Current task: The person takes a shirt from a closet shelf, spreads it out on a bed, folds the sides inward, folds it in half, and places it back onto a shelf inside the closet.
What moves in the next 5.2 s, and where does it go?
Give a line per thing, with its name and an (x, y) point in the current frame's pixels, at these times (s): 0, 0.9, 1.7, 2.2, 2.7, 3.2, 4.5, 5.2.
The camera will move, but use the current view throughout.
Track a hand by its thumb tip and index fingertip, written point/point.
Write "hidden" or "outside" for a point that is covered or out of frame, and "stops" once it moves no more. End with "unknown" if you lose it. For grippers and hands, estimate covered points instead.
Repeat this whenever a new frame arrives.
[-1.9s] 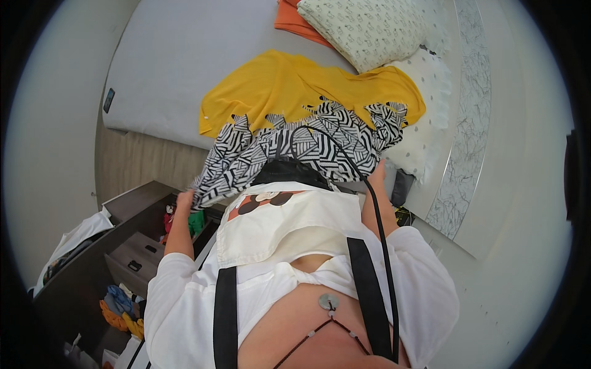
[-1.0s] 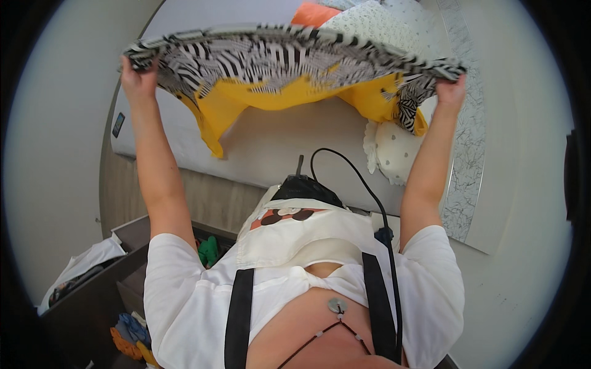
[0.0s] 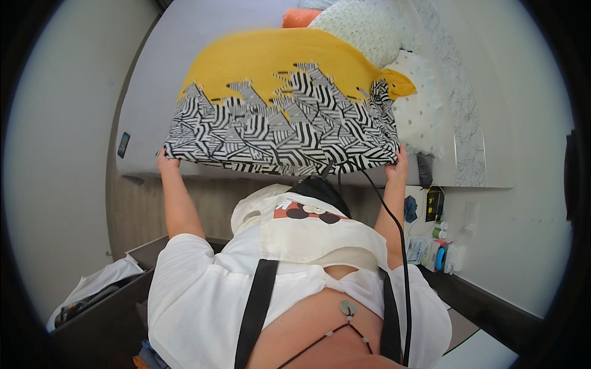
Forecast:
yellow zebra-pattern blanket: (282, 97) (278, 115) (265, 116) (265, 116) (256, 120) (251, 125) (244, 123) (233, 122)
left hand: (162, 147)/(166, 142) (173, 113)/(173, 109) (193, 130)/(193, 129) (191, 147)/(191, 145) (193, 131)/(191, 127) (178, 169)/(179, 171) (185, 166)/(185, 164) (167, 161)/(166, 161)
right hand: (396, 150)/(402, 143) (391, 126)/(395, 125) (289, 92)/(289, 92) (243, 84)/(242, 84) (209, 79)/(210, 79) (192, 99)/(194, 98) (186, 101)/(188, 101) (180, 90)/(182, 89)

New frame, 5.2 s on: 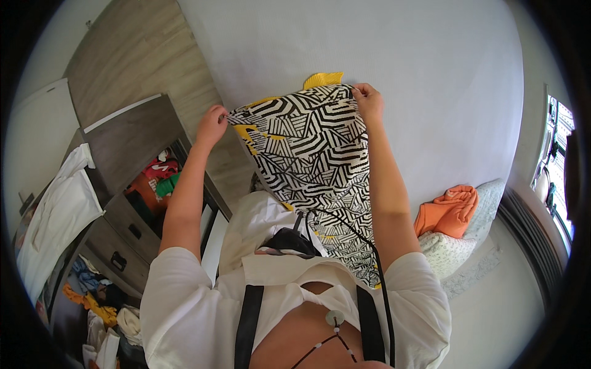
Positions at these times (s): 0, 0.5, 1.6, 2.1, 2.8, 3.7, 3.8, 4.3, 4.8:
yellow zebra-pattern blanket: (319, 166) (319, 164) (334, 138) (305, 136) (336, 162) (350, 164) stops
left hand: (225, 117)/(224, 115) (217, 136)/(213, 134) (173, 85)/(167, 91) (177, 84)/(172, 86) (190, 57)/(185, 54) (305, 225)/(306, 217) (319, 238)/(321, 230) (335, 248)/(335, 243) (348, 253)/(348, 250)
right hand: (354, 91)/(356, 89) (344, 83)/(347, 83) (436, 30)/(433, 28) (370, 53)/(377, 55) (336, 100)/(347, 80) (309, 282)/(310, 276) (311, 286)/(312, 281) (330, 286)/(331, 280) (349, 275)/(351, 270)

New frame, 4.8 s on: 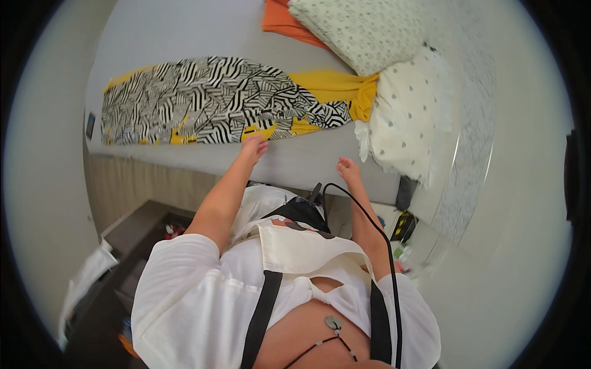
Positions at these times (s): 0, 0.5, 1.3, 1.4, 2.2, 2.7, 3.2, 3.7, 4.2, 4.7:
yellow zebra-pattern blanket: (223, 101) (223, 101) (244, 104) (247, 103) (244, 114) (244, 118) (255, 123) (258, 121) (256, 121) (252, 125)
left hand: (263, 137)/(262, 136) (278, 151)/(278, 152) (272, 147)/(276, 147) (267, 154)/(270, 154) (320, 153)/(319, 150) (328, 151)/(329, 154) (340, 156)/(342, 147) (338, 169)/(341, 162) (332, 169)/(327, 169) (331, 158)/(328, 154)
right hand: (339, 163)/(340, 158) (361, 142)/(363, 128) (373, 94)/(370, 94) (390, 96)/(386, 95) (365, 154)/(362, 145) (349, 167)/(345, 165) (368, 145)/(360, 137) (404, 131)/(401, 130) (403, 121)/(400, 120) (352, 148)/(348, 147)

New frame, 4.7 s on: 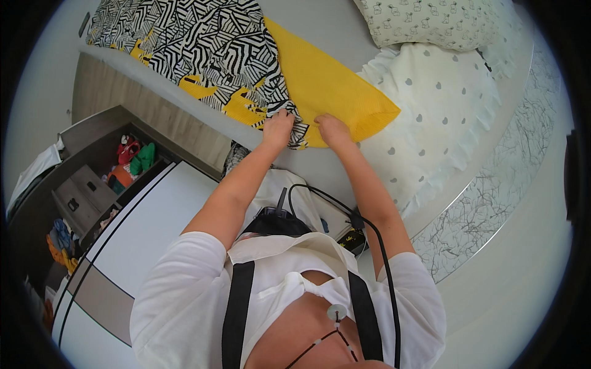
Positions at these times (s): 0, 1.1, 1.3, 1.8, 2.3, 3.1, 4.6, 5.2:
yellow zebra-pattern blanket: (231, 57) (239, 57) (242, 56) (240, 54) (236, 53) (212, 42) (193, 56) (196, 66)
left hand: (289, 126)/(287, 120) (314, 139)/(294, 124) (324, 147)/(315, 139) (303, 127)/(305, 117) (314, 114)/(317, 107) (303, 118)/(292, 117) (304, 125)/(311, 110) (234, 135)/(229, 125)
right hand: (323, 125)/(320, 121) (325, 157)/(320, 150) (326, 168)/(317, 153) (345, 132)/(350, 112) (346, 125)/(348, 113) (364, 118)/(360, 109) (339, 105)/(333, 103) (424, 97)/(418, 87)

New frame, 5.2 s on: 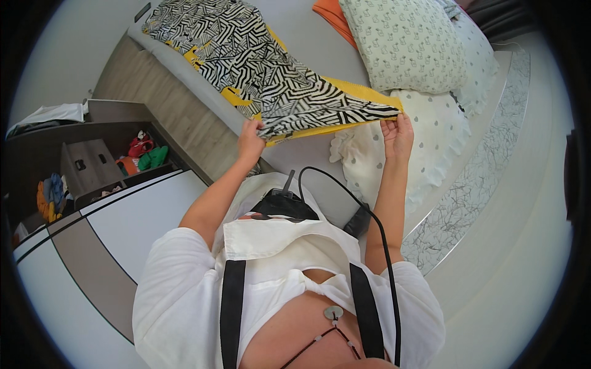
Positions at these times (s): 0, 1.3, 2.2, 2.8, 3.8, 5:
yellow zebra-pattern blanket: (259, 74) (282, 81) (286, 71) (293, 71) (298, 71) (299, 81)
left hand: (263, 137)/(262, 127) (353, 186)/(356, 184) (308, 139)/(309, 139) (311, 116)/(310, 112) (306, 131)/(304, 131) (337, 182)/(335, 180)
right hand: (401, 115)/(397, 109) (419, 129)/(416, 127) (420, 139)/(416, 135) stops

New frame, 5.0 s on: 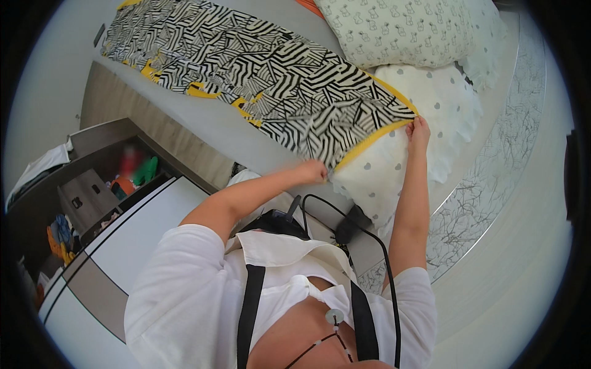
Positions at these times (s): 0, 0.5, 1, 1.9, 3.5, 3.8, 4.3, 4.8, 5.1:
yellow zebra-pattern blanket: (263, 72) (252, 82) (241, 79) (143, 60) (128, 38) (131, 33) (129, 32) (118, 32) (121, 34)
left hand: (323, 182)/(322, 179) (351, 205)/(349, 207) (333, 173)/(336, 173) (152, 102)/(155, 101) (112, 60)/(114, 57) (114, 60)/(115, 59) (117, 55)/(118, 55) (107, 53)/(106, 55) (108, 56)/(108, 58)
right hand: (417, 118)/(414, 114) (436, 120)/(431, 112) (433, 114)/(431, 109) outside outside/(145, 0) outside (138, 7)/(142, 3) outside (133, 8)/(137, 5)

